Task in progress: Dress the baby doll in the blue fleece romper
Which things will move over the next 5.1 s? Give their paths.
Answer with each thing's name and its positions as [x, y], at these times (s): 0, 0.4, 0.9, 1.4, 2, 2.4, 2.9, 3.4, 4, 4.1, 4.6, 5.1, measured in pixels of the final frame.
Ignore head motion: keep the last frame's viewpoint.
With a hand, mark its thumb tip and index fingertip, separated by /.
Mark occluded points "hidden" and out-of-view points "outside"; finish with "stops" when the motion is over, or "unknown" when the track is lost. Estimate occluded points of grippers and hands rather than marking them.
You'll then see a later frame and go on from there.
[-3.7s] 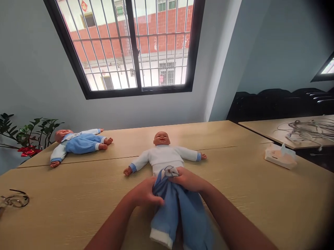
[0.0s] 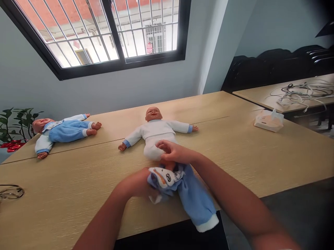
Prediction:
baby doll in white top: [159, 137] [159, 135] [161, 133] [160, 131] [158, 132] [158, 136] [157, 141] [156, 142] [155, 143] [154, 142] [154, 143] [157, 142]
blue fleece romper: [180, 187] [178, 181] [170, 179] [167, 172] [160, 151] [162, 152] [161, 161] [160, 167] [158, 158] [158, 158] [158, 159] [161, 161]
left hand: [156, 188]/[163, 182] [152, 177]/[158, 161] [145, 157]/[139, 155] [154, 159]/[154, 147] [140, 161]/[133, 153] [139, 185]/[134, 183] [142, 195]/[137, 194] [141, 196]/[138, 195] [142, 197]/[137, 196] [142, 197]/[138, 196] [142, 197]/[138, 195] [149, 203]/[145, 200]
right hand: [162, 158]/[157, 149] [157, 150]/[155, 142] [156, 145]/[157, 138] [161, 142]/[164, 138] [174, 126]/[172, 127] [178, 124]/[178, 121] [161, 141]/[159, 135] [146, 155]/[145, 153] [142, 172]/[142, 171] [144, 171]/[145, 173] [149, 180]/[150, 184] [170, 139]/[173, 135]

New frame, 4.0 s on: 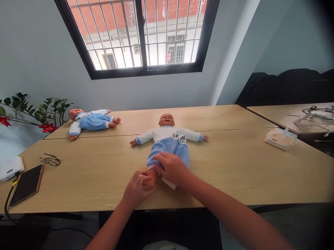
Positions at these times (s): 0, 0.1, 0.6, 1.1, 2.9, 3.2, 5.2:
blue fleece romper: [170, 153] [169, 153] [168, 154] [170, 158] [172, 157] [169, 154] [174, 175]
left hand: [151, 183]/[148, 180] [152, 183]/[149, 181] [152, 183]/[149, 180] [157, 189]/[154, 185] [175, 161]/[180, 149] [169, 140]/[172, 141] [172, 168]/[178, 167]
right hand: [156, 162]/[155, 161] [157, 161]/[157, 163] [159, 170]/[160, 173] [181, 140]/[183, 137] [179, 138]/[176, 142] [179, 148]/[172, 145] [178, 146]/[179, 153]

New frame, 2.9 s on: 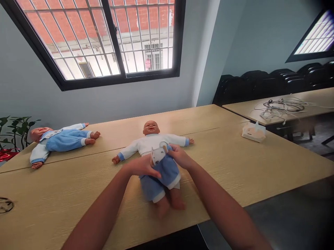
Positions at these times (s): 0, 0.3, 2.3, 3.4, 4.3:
baby doll in white top: [155, 148] [155, 148] [151, 155] [153, 155] [154, 152]
blue fleece romper: [159, 171] [155, 169] [163, 192] [163, 180] [166, 179]
left hand: [162, 176]/[167, 160] [154, 152]/[157, 151] [160, 183]/[166, 181] [159, 181]/[164, 165] [159, 185]/[163, 172]
right hand: [163, 149]/[162, 152] [164, 161]/[157, 157] [163, 159]/[165, 166] [161, 167]/[158, 167] [165, 169]/[162, 166]

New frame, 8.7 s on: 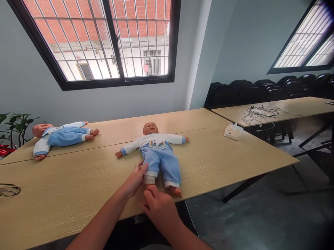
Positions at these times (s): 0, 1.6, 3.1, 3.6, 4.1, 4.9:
blue fleece romper: hidden [149, 163] [149, 166] [152, 163] [153, 163] [156, 163]
right hand: [143, 201]/[145, 200] [167, 160]/[167, 162] [171, 162]/[174, 160] [170, 150]/[172, 151] [167, 179]/[167, 158] [151, 148]/[149, 144]

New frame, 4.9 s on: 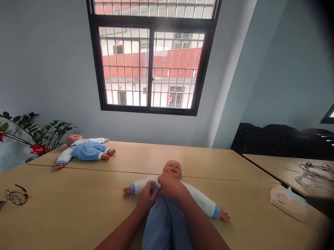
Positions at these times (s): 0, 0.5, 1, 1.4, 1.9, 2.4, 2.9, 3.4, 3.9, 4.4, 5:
blue fleece romper: [164, 219] [165, 208] [164, 208] [165, 208] [168, 220] [168, 224] [167, 221] [169, 224] [165, 221] [164, 217] [166, 225]
left hand: [160, 186]/[157, 187] [156, 188]/[156, 187] [153, 186]/[151, 184] [156, 197]/[153, 192] [156, 188]/[152, 187] [155, 188]/[156, 188] [150, 185]/[149, 186] [151, 191]/[149, 192] [146, 187]/[146, 187] [145, 186]/[146, 187] [145, 186]/[144, 189]
right hand: [162, 192]/[160, 186] [161, 189]/[162, 187] [160, 185]/[161, 185] [166, 187]/[164, 188] [163, 182]/[158, 183] [162, 182]/[156, 181] [158, 183]/[156, 184] [162, 183]/[152, 177] [145, 178]/[140, 176] [152, 173]/[145, 168] [166, 182]/[158, 182]

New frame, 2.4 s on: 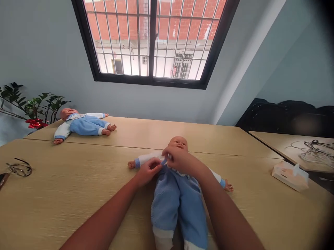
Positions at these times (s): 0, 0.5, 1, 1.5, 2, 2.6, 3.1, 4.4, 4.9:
baby doll in white top: [176, 174] [176, 174] [176, 174] [171, 170] [172, 167] [178, 176] [175, 181] [172, 182] [172, 178]
blue fleece romper: [177, 197] [176, 194] [177, 195] [172, 192] [172, 190] [175, 197] [173, 203] [169, 208] [171, 203]
left hand: [162, 164]/[162, 163] [157, 161]/[156, 162] [158, 165]/[156, 167] [152, 162]/[153, 162] [152, 162]/[153, 162] [151, 161]/[150, 165] [151, 160]/[150, 162] [154, 173]/[153, 163] [140, 167]/[144, 170]
right hand: [170, 159]/[163, 157] [167, 159]/[163, 160] [170, 159]/[159, 153] [150, 153]/[146, 152] [159, 149]/[151, 144] [174, 159]/[165, 158] [157, 159]/[156, 164] [150, 158]/[156, 160] [161, 151]/[168, 153]

